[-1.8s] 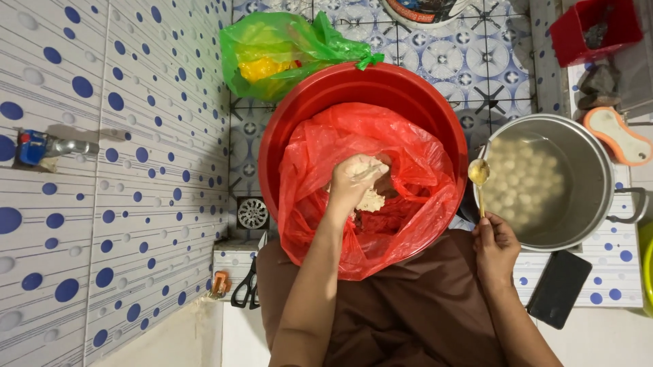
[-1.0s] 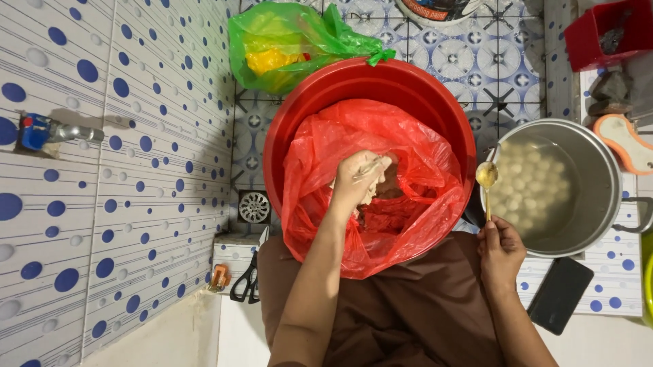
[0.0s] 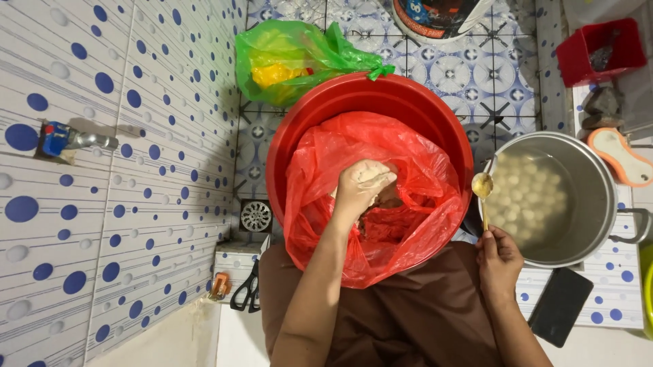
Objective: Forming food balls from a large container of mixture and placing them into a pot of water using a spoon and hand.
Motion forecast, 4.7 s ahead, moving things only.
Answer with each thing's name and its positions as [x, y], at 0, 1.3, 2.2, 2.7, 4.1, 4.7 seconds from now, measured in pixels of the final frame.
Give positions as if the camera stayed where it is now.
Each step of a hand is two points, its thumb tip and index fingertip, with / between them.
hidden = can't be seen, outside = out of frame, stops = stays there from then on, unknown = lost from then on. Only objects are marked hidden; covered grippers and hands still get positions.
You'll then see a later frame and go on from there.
gold metal spoon: [484, 199] [485, 199] [483, 200] [454, 185] [478, 187] [539, 163]
pale food ball: hidden [365, 178] [368, 175] [373, 179] [468, 168] hidden
left hand: [390, 181]/[385, 171] [389, 181]/[386, 177] [397, 184]/[392, 174] [399, 190]/[391, 171] [392, 191]/[384, 193] [390, 190]/[381, 191]
right hand: [489, 234]/[486, 227] [490, 235]/[488, 228] [490, 236]/[487, 228] [470, 222]/[469, 213] [501, 214]/[496, 222] [544, 188]/[541, 184]

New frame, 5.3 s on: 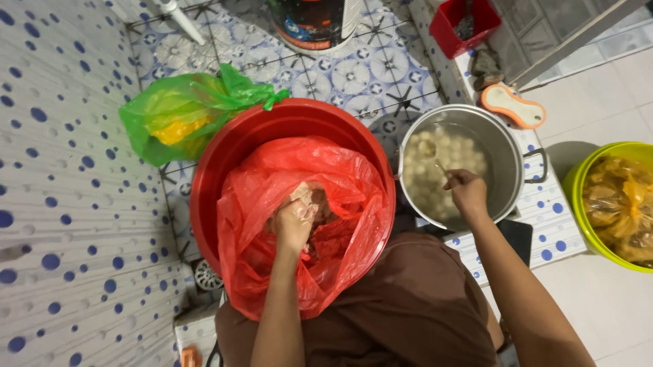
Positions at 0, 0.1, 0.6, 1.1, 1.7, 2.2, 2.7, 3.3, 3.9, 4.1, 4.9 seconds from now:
gold metal spoon: [437, 161] [443, 154] [443, 175] [429, 191] [421, 188] [417, 187] [419, 187] [422, 191] [419, 191] stops
lump of pale food mixture: [303, 201] [304, 202] [289, 201] [288, 200] [292, 202] [305, 221] [304, 219] [297, 221] [301, 226] [296, 223] [290, 220]
left hand: [317, 211]/[311, 215] [317, 209]/[309, 211] [308, 227]/[311, 212] [311, 212]/[312, 213] [316, 234]/[308, 219] [295, 219]/[297, 221] [309, 211]/[295, 201] [277, 200]/[296, 196] [315, 208]/[302, 214] [311, 210]/[306, 206] [318, 212]/[305, 217]
right hand: [452, 178]/[449, 175] [456, 181]/[452, 175] [456, 202]/[454, 192] [435, 220]/[428, 212] [428, 216]/[421, 210] [423, 217]/[416, 209] [429, 216]/[425, 210] [433, 221]/[426, 215] [429, 221]/[423, 215] stops

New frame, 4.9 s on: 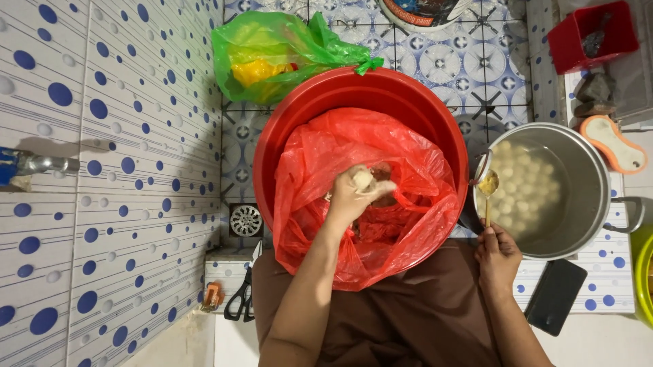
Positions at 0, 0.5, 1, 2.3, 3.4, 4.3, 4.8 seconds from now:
gold metal spoon: [488, 196] [488, 196] [488, 195] [440, 188] [403, 202] [562, 167] [511, 204]
lump of pale food mixture: [362, 183] [367, 180] [366, 184] [371, 185] [366, 181] [376, 173] [370, 174]
pale food ball: [362, 179] [365, 179] hidden [370, 183] [385, 187] hidden hidden
right hand: [491, 229]/[485, 220] [491, 229]/[485, 221] [492, 228]/[486, 220] [468, 230]/[465, 212] [436, 229]/[427, 221] [566, 195]/[564, 189] [515, 238]/[512, 230]

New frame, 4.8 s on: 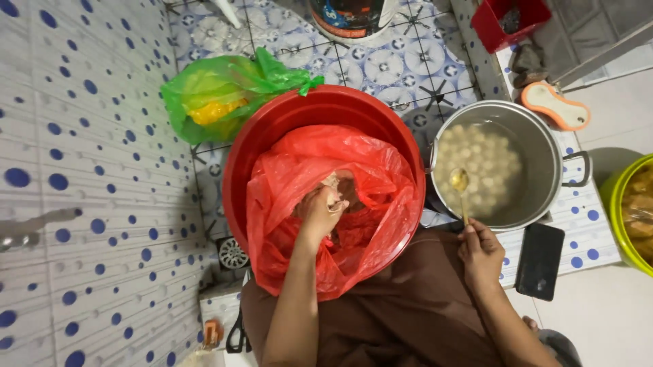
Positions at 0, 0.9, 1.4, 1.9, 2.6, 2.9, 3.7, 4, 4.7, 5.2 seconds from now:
lump of pale food mixture: [331, 191] [315, 188] [340, 195] [328, 202] [328, 207] [331, 214] [324, 209] [325, 209] [323, 209] [316, 211]
left hand: [347, 204]/[337, 199] [332, 208]/[330, 207] [351, 236]/[346, 207] [325, 201]/[309, 191] [322, 193]/[320, 193] [349, 207]/[336, 201] [340, 199]/[330, 189] [336, 204]/[329, 200] [339, 205]/[330, 192] [321, 192]/[328, 205]

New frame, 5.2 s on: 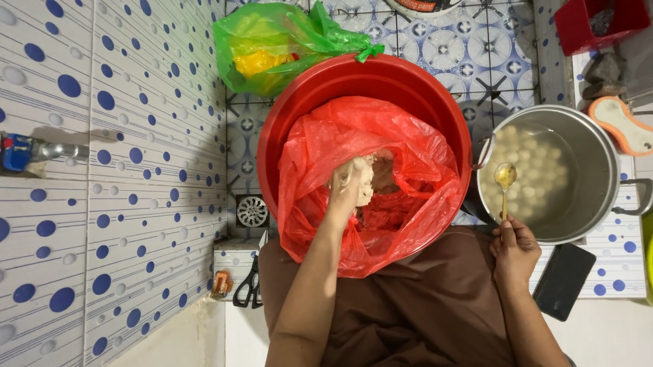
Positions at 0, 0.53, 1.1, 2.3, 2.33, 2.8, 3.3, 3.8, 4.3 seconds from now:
gold metal spoon: [505, 189] [427, 170] [381, 169] [582, 187] [582, 185] [573, 194] [526, 181] [547, 168] [545, 182]
lump of pale food mixture: [359, 180] [362, 178] [361, 184] [361, 163] [362, 163] [354, 165] [374, 184] [376, 178] [376, 177]
pale food ball: [359, 171] [360, 171] [357, 168] [572, 174] [570, 176] hidden hidden hidden hidden
left hand: [368, 161]/[371, 176] [386, 180]/[375, 170] [383, 173]/[375, 173] [360, 181]/[359, 174] [360, 179]/[358, 173] [354, 194]/[342, 173] [370, 157]/[383, 164] [384, 173]/[377, 166] [384, 168]/[377, 164]
right hand: [507, 223]/[504, 215] [456, 205]/[448, 195] [413, 200]/[402, 190] [588, 210]/[585, 205] [589, 209]/[586, 204] [581, 218]/[577, 214] [542, 202]/[536, 195] [555, 203]/[554, 194] [554, 212]/[553, 207]

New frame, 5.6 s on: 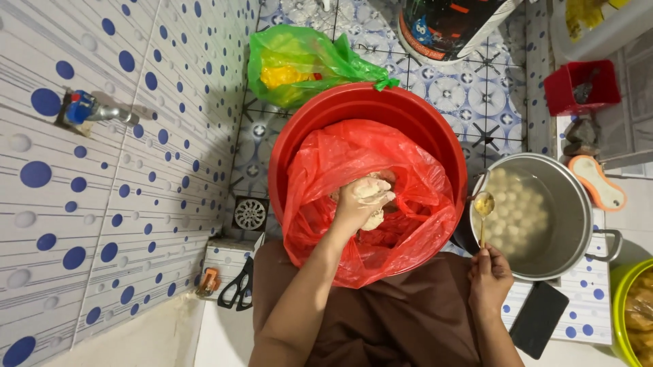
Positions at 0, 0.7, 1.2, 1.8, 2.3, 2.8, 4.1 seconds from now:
gold metal spoon: [484, 216] [484, 216] [487, 217] [418, 200] [396, 196] [391, 206] [564, 190]
lump of pale food mixture: [371, 200] [371, 202] [371, 205] [374, 205] [375, 209] [370, 186] [381, 194]
left hand: [389, 198]/[383, 187] [386, 190]/[387, 188] [386, 199]/[381, 189] [394, 206]/[386, 187] [396, 201]/[389, 191] [377, 201]/[376, 191] [397, 198]/[384, 201]
right hand: [486, 251]/[484, 245] [487, 250]/[485, 244] [489, 252]/[488, 246] [446, 239]/[442, 223] [424, 225]/[416, 218] [416, 233]/[409, 230] [564, 216]/[562, 211]

